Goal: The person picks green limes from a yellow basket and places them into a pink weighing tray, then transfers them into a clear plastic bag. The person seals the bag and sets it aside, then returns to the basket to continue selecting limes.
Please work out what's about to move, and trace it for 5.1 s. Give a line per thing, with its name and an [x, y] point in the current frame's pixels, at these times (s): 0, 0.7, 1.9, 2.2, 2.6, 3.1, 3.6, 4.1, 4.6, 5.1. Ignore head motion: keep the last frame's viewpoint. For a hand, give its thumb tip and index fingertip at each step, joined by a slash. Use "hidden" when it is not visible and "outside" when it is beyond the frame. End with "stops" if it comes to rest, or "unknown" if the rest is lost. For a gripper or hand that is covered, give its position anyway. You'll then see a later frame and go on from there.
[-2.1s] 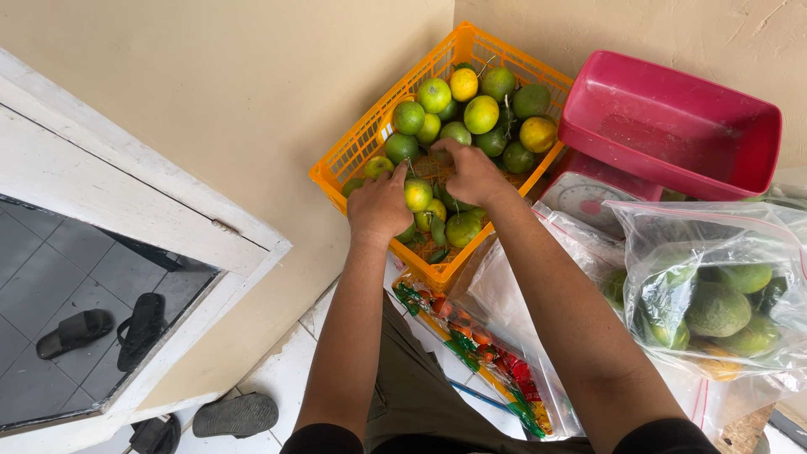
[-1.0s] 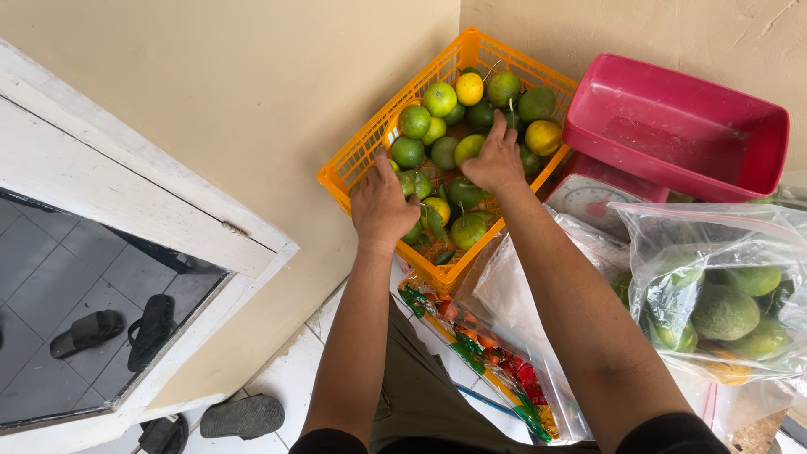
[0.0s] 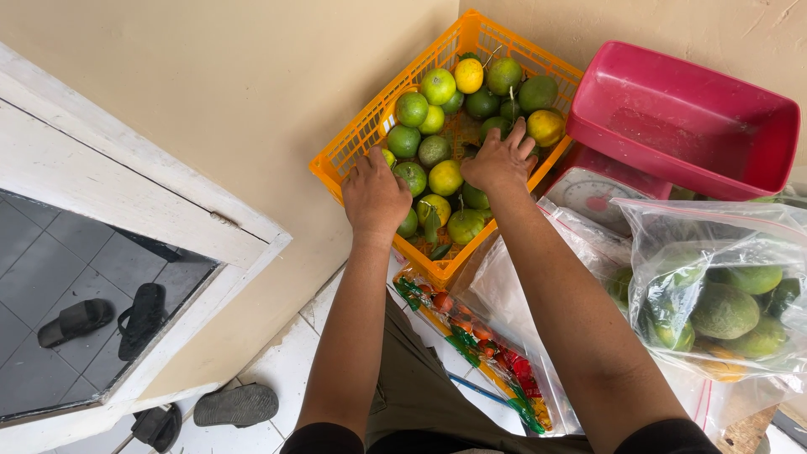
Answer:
dark green lime with stem and leaf: [512, 111] [512, 111] [512, 111] [512, 111] [512, 111] [512, 111] [512, 111] [512, 111] [497, 121] [419, 176]
yellow lime: [545, 126] [539, 128] [466, 151] stops
left hand: [394, 179]/[376, 152] [410, 183]/[387, 164] [420, 188]/[397, 164] [420, 188]/[397, 165] [420, 186]/[397, 165] [420, 186]/[396, 165] [419, 185]/[397, 165] [420, 187]/[398, 165] [419, 186]/[396, 161] [437, 192]/[416, 157]
right hand: [470, 163]/[493, 141] [485, 143]/[505, 118] [480, 162]/[510, 147] [485, 156]/[504, 153] [476, 160]/[507, 148] [478, 162]/[493, 123] [480, 165]/[507, 133] [468, 165]/[495, 132] [484, 140]/[486, 122] [458, 169]/[429, 159]

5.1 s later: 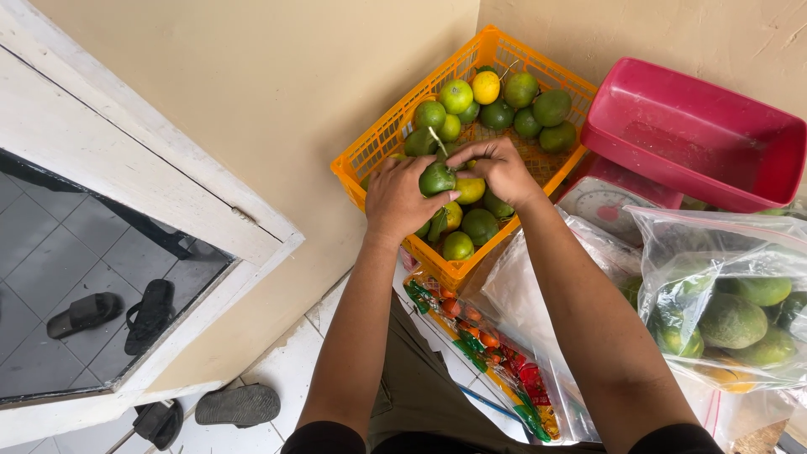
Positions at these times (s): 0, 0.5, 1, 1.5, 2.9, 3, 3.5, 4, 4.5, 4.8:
yellow-green lime: [469, 188] [469, 188] [463, 185] [467, 164] [488, 161] [484, 158] [482, 162] [477, 172] stops
dark green lime with stem and leaf: [436, 179] [426, 174] [427, 179] [423, 176] [426, 168] [429, 174] [428, 173] [427, 166] [431, 168] [433, 169]
left hand: [454, 194]/[435, 161] [444, 190]/[420, 155] [447, 189]/[426, 165] [441, 171]/[423, 166] [416, 142]/[423, 147] [424, 150]/[422, 154] [420, 142]/[434, 159] [427, 146]/[429, 153] [422, 148]/[433, 154] [418, 144]/[436, 154]
right hand: [474, 174]/[446, 163] [475, 209]/[455, 174] [460, 206]/[467, 171] [473, 142]/[464, 135] [467, 147]/[483, 133] [453, 160]/[474, 136] [479, 140]/[471, 134] [469, 142]/[465, 142] [464, 147]/[456, 156] [491, 138]/[462, 154]

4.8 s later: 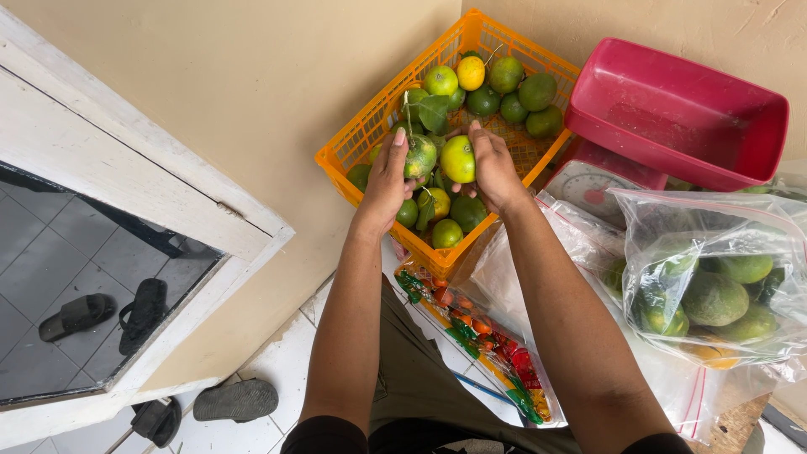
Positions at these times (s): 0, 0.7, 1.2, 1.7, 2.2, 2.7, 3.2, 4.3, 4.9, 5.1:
yellow-green lime: [459, 159] [457, 152] [467, 142] [468, 142] [467, 148] [467, 140] [466, 147] [459, 144] [472, 150] [462, 149]
dark green lime with stem and leaf: [417, 155] [405, 154] [404, 155] [409, 155] [410, 159] [412, 159] [411, 155] [406, 157] [443, 177] [451, 183]
left hand: [400, 130]/[420, 141] [430, 152]/[411, 139] [426, 159]/[396, 139] [431, 165]/[414, 131] [437, 166]/[415, 141] [437, 169]/[419, 140] [435, 173]/[410, 128] [409, 148]/[395, 134] [439, 160]/[434, 160] [436, 174]/[429, 160]
right hand: [475, 123]/[447, 140] [439, 139]/[442, 131] [456, 129]/[465, 127] [457, 129]/[463, 128] [457, 130]/[455, 134] [446, 143]/[460, 131] [463, 124]/[454, 139] [463, 130]/[453, 124] [491, 124]/[472, 129] [473, 127]/[460, 130]

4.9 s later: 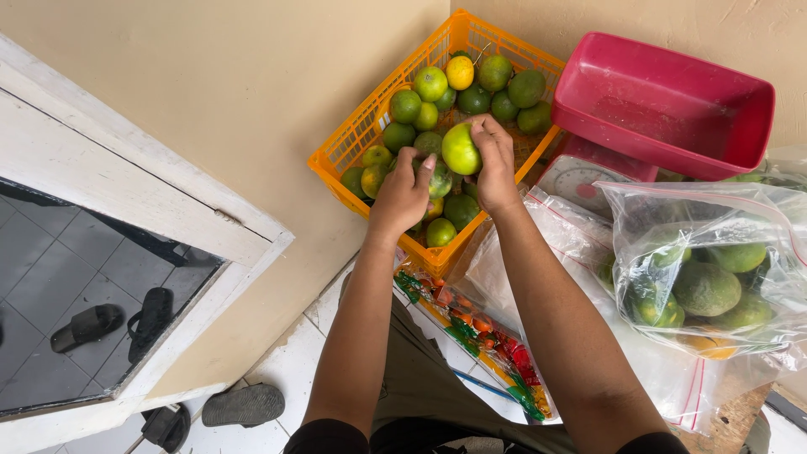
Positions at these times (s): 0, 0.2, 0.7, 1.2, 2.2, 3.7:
yellow-green lime: [462, 149] [452, 148] [439, 149] [433, 150] [596, 80] [601, 96]
dark green lime with stem and leaf: [434, 177] [442, 183] [416, 176] [410, 169] [447, 172] [443, 171]
left hand: [429, 160]/[425, 161] [427, 174]/[420, 161] [425, 185]/[418, 136] [431, 175]/[409, 133] [441, 182]/[433, 159] [437, 175]/[432, 158]
right hand: [478, 123]/[461, 128] [461, 126]/[449, 130] [450, 130]/[436, 132] [417, 166]/[433, 124] [570, 94]/[620, 60] [590, 101]/[618, 79]

